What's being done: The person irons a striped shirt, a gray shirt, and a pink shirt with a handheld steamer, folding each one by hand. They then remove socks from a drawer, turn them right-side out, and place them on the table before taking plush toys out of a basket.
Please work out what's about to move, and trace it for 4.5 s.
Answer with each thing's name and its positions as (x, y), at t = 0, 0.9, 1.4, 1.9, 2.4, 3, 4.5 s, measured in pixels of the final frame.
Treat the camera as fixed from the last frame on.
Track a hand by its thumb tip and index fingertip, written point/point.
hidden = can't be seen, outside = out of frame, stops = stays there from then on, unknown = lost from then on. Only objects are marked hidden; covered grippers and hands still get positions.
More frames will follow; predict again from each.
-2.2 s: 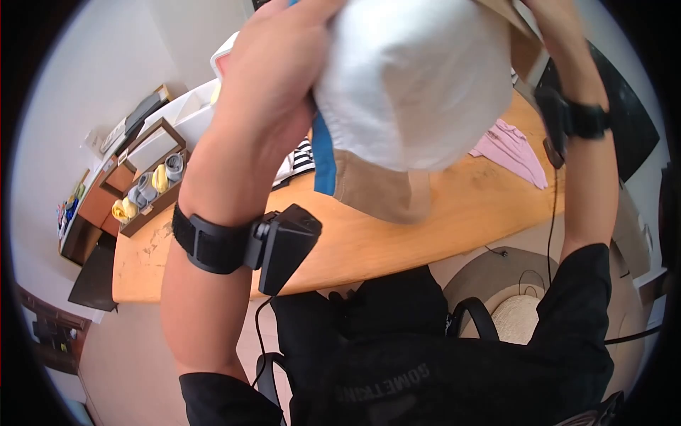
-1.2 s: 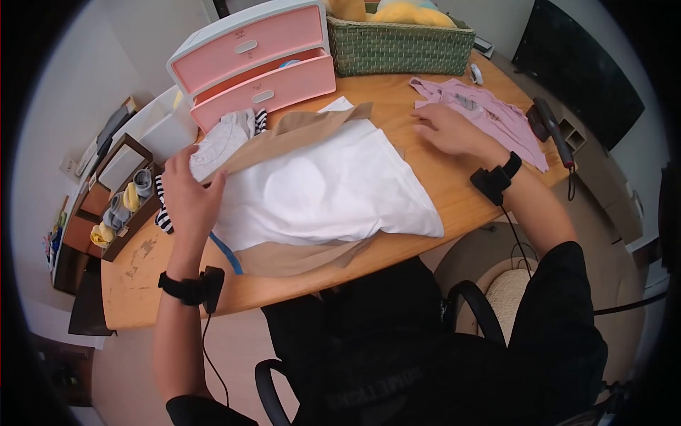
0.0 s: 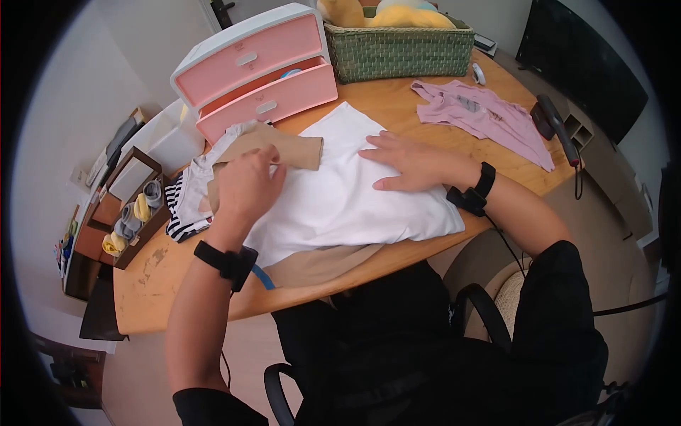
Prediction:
white shirt with tan sleeves and blue collar: (335, 194) (360, 176) (358, 189) (368, 206) (371, 206) (372, 202) (371, 200)
gray and pink handheld steamer: (553, 126) (553, 126) (553, 126) (553, 126) (553, 126) (553, 126) (480, 62)
left hand: (281, 168)/(272, 159) (339, 250)/(337, 240) (319, 223)/(310, 234) (299, 165)/(300, 154) (280, 141)/(277, 142) (318, 145)/(319, 139) (323, 238)/(315, 182)
right hand: (381, 185)/(365, 154) (424, 240)/(423, 215) (434, 246)/(442, 228) (422, 323)/(429, 304) (411, 326)/(412, 308) (409, 326)/(408, 308) (518, 106)/(512, 67)

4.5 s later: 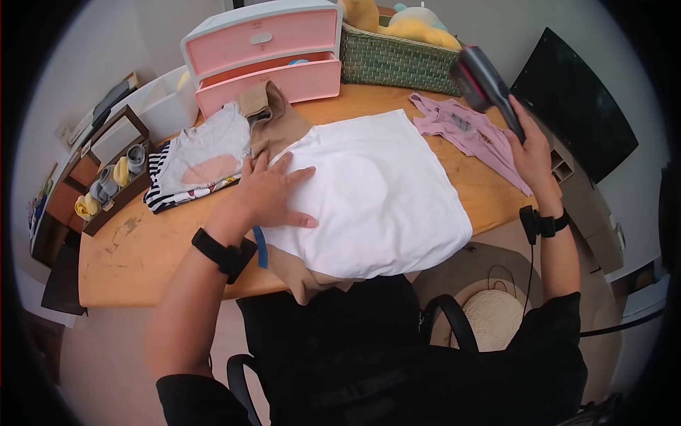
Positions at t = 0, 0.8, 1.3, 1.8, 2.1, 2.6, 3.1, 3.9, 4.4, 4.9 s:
gray and pink handheld steamer: (487, 85) (390, 124) (364, 140) (397, 163) (456, 156) (361, 240) (455, 212) (443, 220) (364, 137) (358, 123)
left hand: (309, 227)/(308, 171) (272, 235)/(295, 191) stops
right hand: (512, 130)/(513, 95) (434, 153)/(425, 120) (429, 181)/(414, 142) (449, 206)/(438, 169) (491, 198)/(489, 164) (433, 278)/(414, 248) (495, 257)/(493, 228) (485, 264)/(484, 236) (415, 174)/(404, 141) (397, 150)/(387, 122)

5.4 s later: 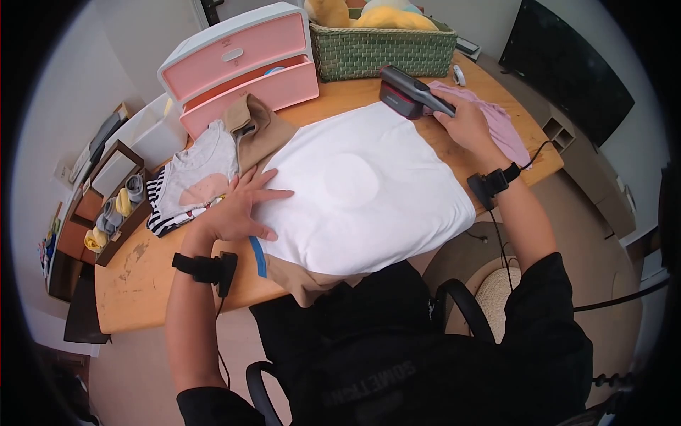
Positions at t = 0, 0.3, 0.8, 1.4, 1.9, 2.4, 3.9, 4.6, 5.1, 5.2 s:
white shirt with tan sleeves and blue collar: (351, 192) (351, 192) (351, 192) (351, 192) (349, 192) (350, 194) (331, 182) (313, 182) stops
gray and pink handheld steamer: (410, 93) (447, 91) (448, 92) (454, 96) stops
left hand: (268, 244)/(290, 194) (269, 243)/(289, 195) (269, 243)/(284, 198) (293, 288)/(312, 260) (299, 283)/(314, 264) (309, 275)/(307, 274) (276, 223)/(264, 229) (239, 123)/(228, 109) (244, 100)/(229, 98) (244, 110)/(228, 104)
right hand: (437, 114)/(433, 91) (466, 113)/(468, 93) (467, 113)/(470, 92) (384, 298)/(382, 272) (431, 258)/(435, 245) (468, 207)/(463, 202) (415, 144)/(393, 144) (356, 91)/(340, 98) (345, 103)/(333, 112) (345, 105)/(332, 114)

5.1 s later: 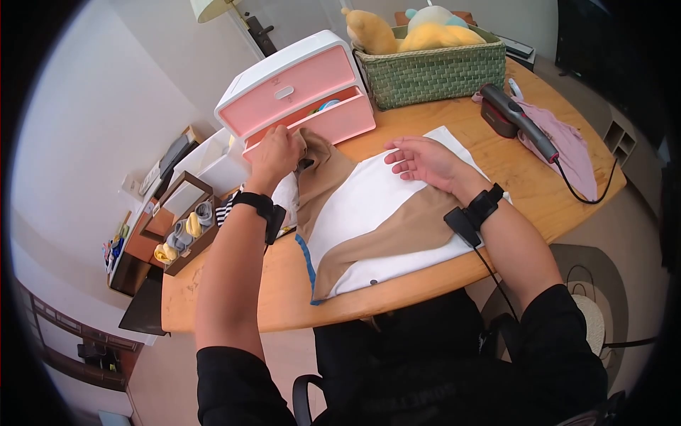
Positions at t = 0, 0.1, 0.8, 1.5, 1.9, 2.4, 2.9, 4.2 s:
white shirt with tan sleeves and blue collar: (378, 213) (379, 212) (379, 210) (392, 213) (395, 212) (374, 222) (381, 221) (353, 234)
left hand: (299, 140)/(285, 137) (301, 149)/(285, 142) (356, 102)/(363, 116) (337, 220)/(335, 200) (345, 253)/(343, 231) (336, 287)/(333, 257) (334, 287)/(330, 259) (306, 285)/(311, 262)
right hand: (396, 141)/(386, 149) (396, 143)/(385, 151) (410, 112)/(384, 133) (445, 131)/(449, 121) (449, 151)/(464, 144) (460, 203)/(472, 176) (492, 221)/(514, 213) (344, 322)/(328, 281)

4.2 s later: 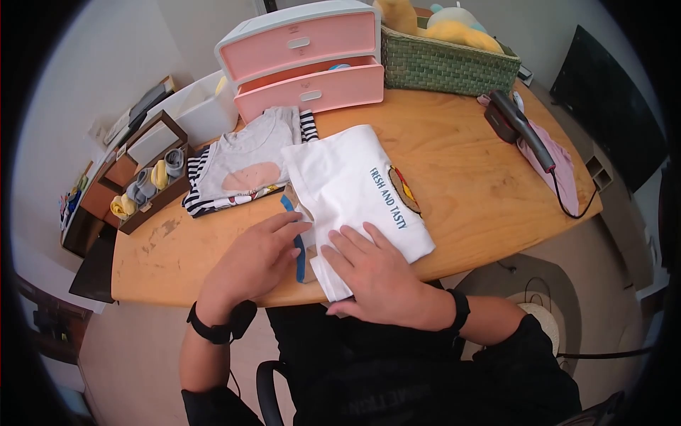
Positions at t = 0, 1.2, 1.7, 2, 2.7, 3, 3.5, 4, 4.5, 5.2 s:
white shirt with tan sleeves and blue collar: (356, 202) (373, 225) (362, 214) (250, 174) (242, 152) (258, 148) stops
gray and pink handheld steamer: (513, 124) (513, 124) (513, 124) (513, 124) (513, 124) (513, 124) (503, 107) (514, 124) stops
pink sleeveless shirt: (552, 160) (552, 160) (552, 160) (552, 160) (552, 160) (552, 160) (552, 160) (540, 143) (560, 136) (495, 88)
left hand: (297, 254)/(307, 227) (294, 251)/(320, 232) (289, 195)/(300, 189) (182, 129)/(190, 131) (245, 169)/(235, 158) (281, 151)/(269, 134) (284, 155)/(269, 137) unknown
right hand: (338, 301)/(328, 251) (406, 294)/(400, 280) (446, 212)/(445, 193) (315, 97)/(312, 81) (298, 163)/(293, 129) (311, 187)/(301, 153) (491, 114)/(496, 95) (534, 156)/(526, 145) (573, 115)/(566, 119) (511, 8)/(484, 8)

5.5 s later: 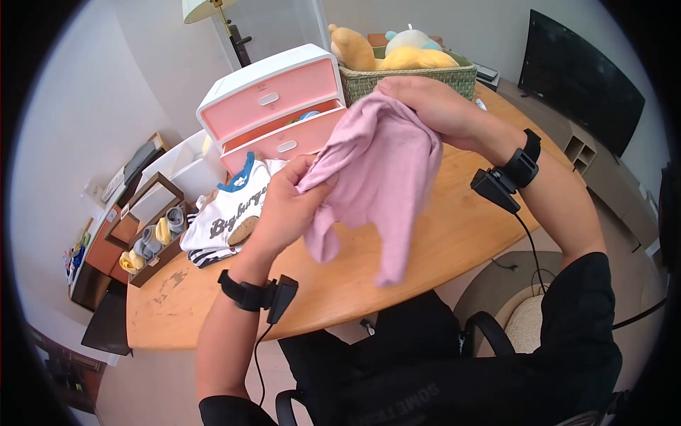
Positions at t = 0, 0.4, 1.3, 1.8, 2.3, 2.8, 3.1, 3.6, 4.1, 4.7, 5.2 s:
gray and pink handheld steamer: (479, 132) (479, 132) (479, 132) (479, 132) (473, 127) (411, 128) (391, 162) (461, 134) (413, 174) (444, 166) (469, 198)
pink sleeveless shirt: (375, 176) (372, 192) (360, 93) (396, 210) stops
left hand: (335, 181)/(334, 164) (306, 183)/(301, 152) (264, 71)/(277, 61) (306, 247)/(316, 210) (378, 232)/(365, 194) (394, 241)/(372, 200) unknown
right hand: (378, 86)/(365, 105) (391, 170)/(379, 149) (446, 58)/(447, 58) (459, 187)/(459, 175) (487, 149)/(486, 122) (443, 154)/(431, 120) (425, 187)/(411, 154) (480, 157)/(476, 130) (454, 202)/(436, 167) (484, 205)/(473, 168) (503, 234)/(494, 198)

